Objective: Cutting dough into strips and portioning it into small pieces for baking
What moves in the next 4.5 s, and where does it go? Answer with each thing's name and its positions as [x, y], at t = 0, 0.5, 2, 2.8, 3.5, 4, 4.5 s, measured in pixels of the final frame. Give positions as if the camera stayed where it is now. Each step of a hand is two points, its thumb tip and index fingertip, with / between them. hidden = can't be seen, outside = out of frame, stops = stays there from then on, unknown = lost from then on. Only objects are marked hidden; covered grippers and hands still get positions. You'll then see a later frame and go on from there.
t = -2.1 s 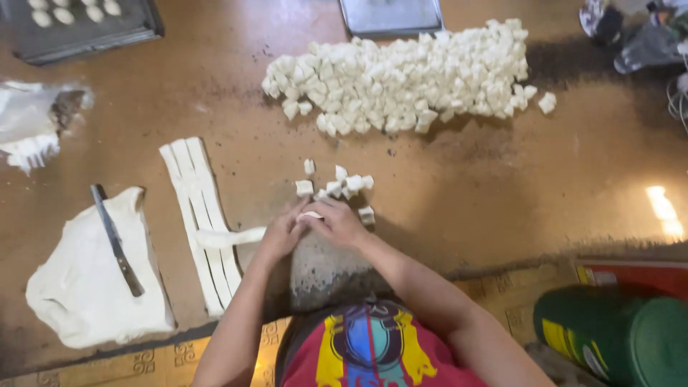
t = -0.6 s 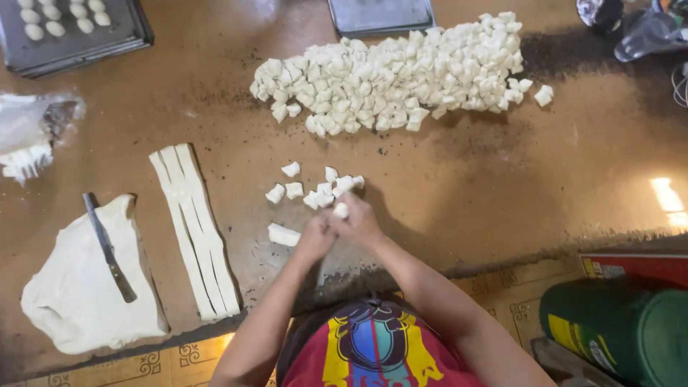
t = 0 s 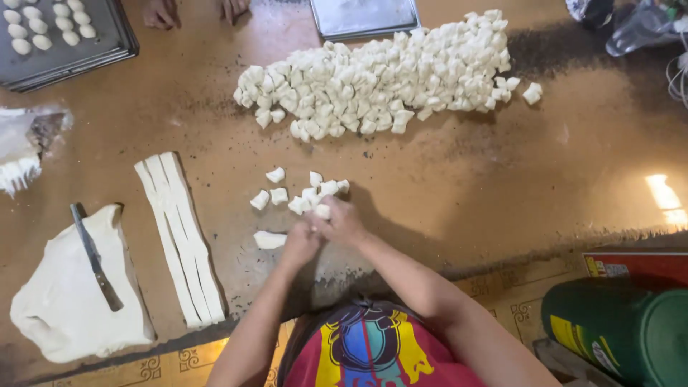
short white dough strip: [279, 240] [313, 217] [333, 243] [329, 214] hidden hidden hidden
handful of small dough pieces: [306, 193] [306, 193] [306, 193] [306, 193] [306, 193] [382, 126] hidden
left hand: [322, 232]/[320, 235] [310, 217]/[318, 206] [342, 247]/[351, 243] [318, 230]/[334, 180] [278, 221]/[252, 181] [387, 142]/[382, 107] [370, 227]/[358, 207]
right hand: [308, 216]/[316, 205] [306, 218]/[307, 214] [337, 207]/[354, 200] [311, 228]/[320, 209] [340, 241]/[358, 198] [374, 127]/[384, 106] [444, 132]/[443, 126]

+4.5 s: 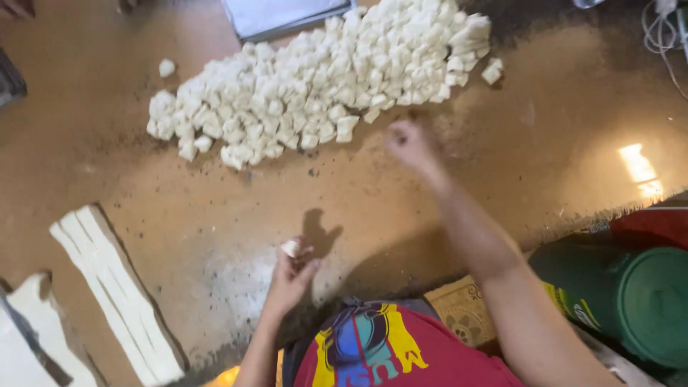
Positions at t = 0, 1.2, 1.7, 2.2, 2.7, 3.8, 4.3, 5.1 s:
long white dough strip: [133, 288] [171, 334] [322, 272] [451, 196] [419, 254] [368, 236] [377, 228] [340, 238]
left hand: [317, 263]/[303, 239] [179, 345]/[128, 317] [232, 327]/[227, 328] unknown
right hand: [389, 138]/[388, 130] [168, 332]/[170, 325] [395, 247]/[410, 231] [540, 209]/[567, 205] [465, 239]/[451, 214] [436, 201]/[435, 190] [447, 210]/[438, 201] [394, 197]/[402, 190]

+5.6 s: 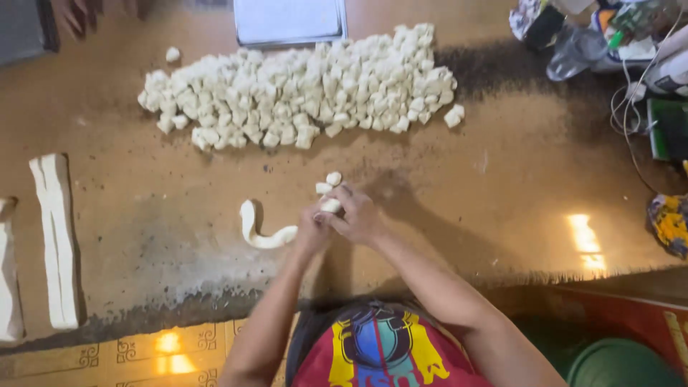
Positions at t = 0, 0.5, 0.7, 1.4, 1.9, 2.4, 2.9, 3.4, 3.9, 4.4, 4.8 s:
long white dough strip: [277, 239] [277, 233] [280, 226] [272, 239] [271, 238] [257, 230] [255, 216] [255, 216] [255, 216] [289, 209] [298, 223]
left hand: [330, 213]/[334, 204] [346, 219]/[348, 190] [350, 228]/[346, 231] [323, 228]/[318, 230] [319, 222]/[322, 228] [301, 226]/[299, 197] [281, 230]/[281, 202] [279, 236]/[280, 191] [304, 246]/[308, 244] [274, 222]/[277, 191] [285, 230]/[289, 214]
right hand: [322, 205]/[327, 196] [345, 217]/[349, 212] [343, 201]/[355, 197] [322, 189]/[335, 190] [305, 210]/[316, 200] [292, 219]/[294, 209] [368, 149]/[374, 136] [298, 209]/[302, 196] [292, 246]/[306, 227] [261, 218]/[265, 212] [292, 201]/[304, 183]

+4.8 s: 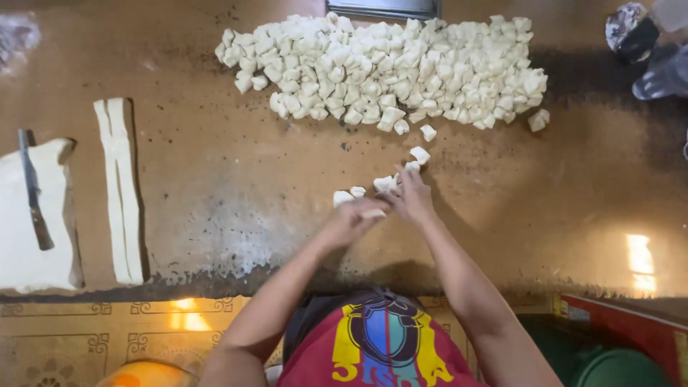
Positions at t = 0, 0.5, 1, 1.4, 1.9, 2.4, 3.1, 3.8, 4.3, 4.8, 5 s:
long white dough strip: [372, 214] [385, 216] [377, 205] [365, 216] [371, 228] [345, 226] [346, 222] [368, 229] [368, 221] hidden hidden
handful of small dough pieces: [396, 176] [396, 176] [396, 176] [396, 176] [396, 176] [396, 176] [396, 176] [396, 176] [396, 176] [387, 183] [419, 153]
left hand: [380, 223]/[388, 207] [403, 227]/[402, 228] [390, 217]/[391, 211] [362, 217]/[380, 170] [391, 226]/[389, 216] [365, 238]/[370, 194] [340, 233]/[338, 231] [385, 230]/[383, 231] [359, 233]/[366, 221] [368, 205]/[372, 168] [420, 167]/[427, 138]
right hand: [382, 193]/[395, 176] [397, 195]/[408, 191] [392, 211]/[399, 196] [364, 211]/[368, 181] [416, 151]/[433, 144] [384, 207]/[387, 188] [339, 206]/[349, 208] [380, 196]/[390, 199] [359, 214]/[368, 210] [389, 213]/[418, 177] [419, 166]/[441, 134]

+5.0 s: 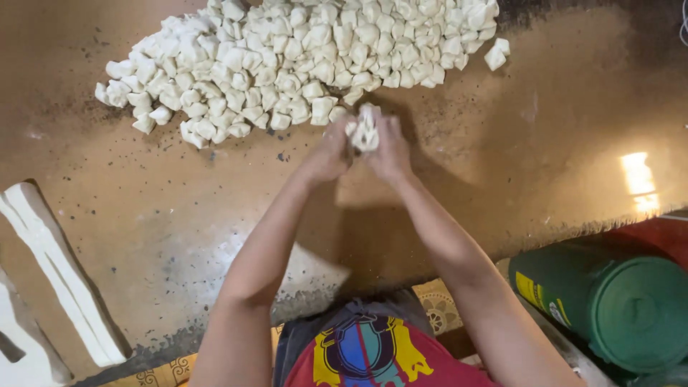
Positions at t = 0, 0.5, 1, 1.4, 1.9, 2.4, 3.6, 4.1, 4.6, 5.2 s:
long white dough strip: [69, 273] [69, 273] [65, 254] [67, 256] [226, 257] [222, 239] [223, 297] [227, 288] [222, 283] [227, 289]
left hand: [361, 160]/[358, 125] [277, 248]/[290, 236] [98, 339]/[87, 317] [66, 284]/[18, 256] [177, 324]/[168, 311] [237, 323]/[219, 292] [297, 286]/[289, 260] [311, 282]/[315, 269] [297, 259]/[297, 258] [309, 269]/[305, 275]
right hand: [365, 152]/[377, 111] [278, 224]/[274, 219] [6, 203]/[20, 190] [110, 283]/[90, 275] [267, 277]/[282, 269] [313, 272]/[320, 266] [296, 265]/[300, 230] [304, 229]/[318, 212] [291, 216]/[308, 214] [296, 225]/[314, 221]

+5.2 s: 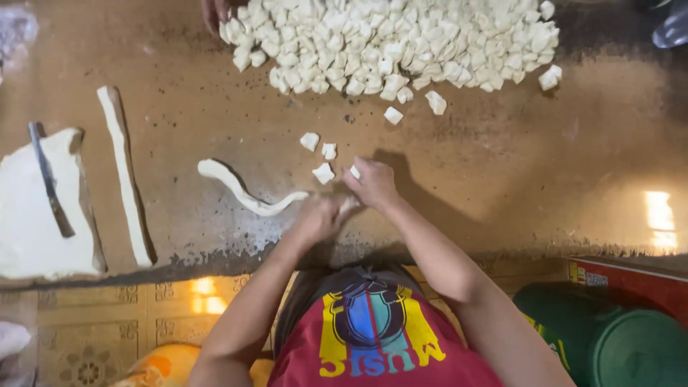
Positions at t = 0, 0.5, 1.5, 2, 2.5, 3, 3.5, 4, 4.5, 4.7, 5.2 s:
long white dough strip: [271, 209] [254, 200] [243, 198] [234, 189] [243, 202] [244, 201] [224, 181] [231, 172] [312, 205] [320, 194] [316, 183]
left hand: [355, 198]/[349, 205] [336, 184]/[338, 176] [314, 187]/[327, 151] [293, 188]/[297, 145] [306, 194]/[310, 175] [302, 200]/[305, 203] [277, 186]/[281, 182] [271, 182]/[277, 149] [336, 209]/[339, 206] [312, 188]/[323, 143] [320, 188]/[328, 171]
right hand: [344, 169]/[360, 171] [321, 167]/[332, 162] [305, 183]/[311, 175] [296, 175]/[302, 155] [319, 175]/[322, 147] [298, 171]/[314, 164] [255, 175]/[269, 161] [270, 179]/[267, 171] [335, 171]/[350, 165] [315, 176]/[323, 160] [328, 176]/[337, 148]

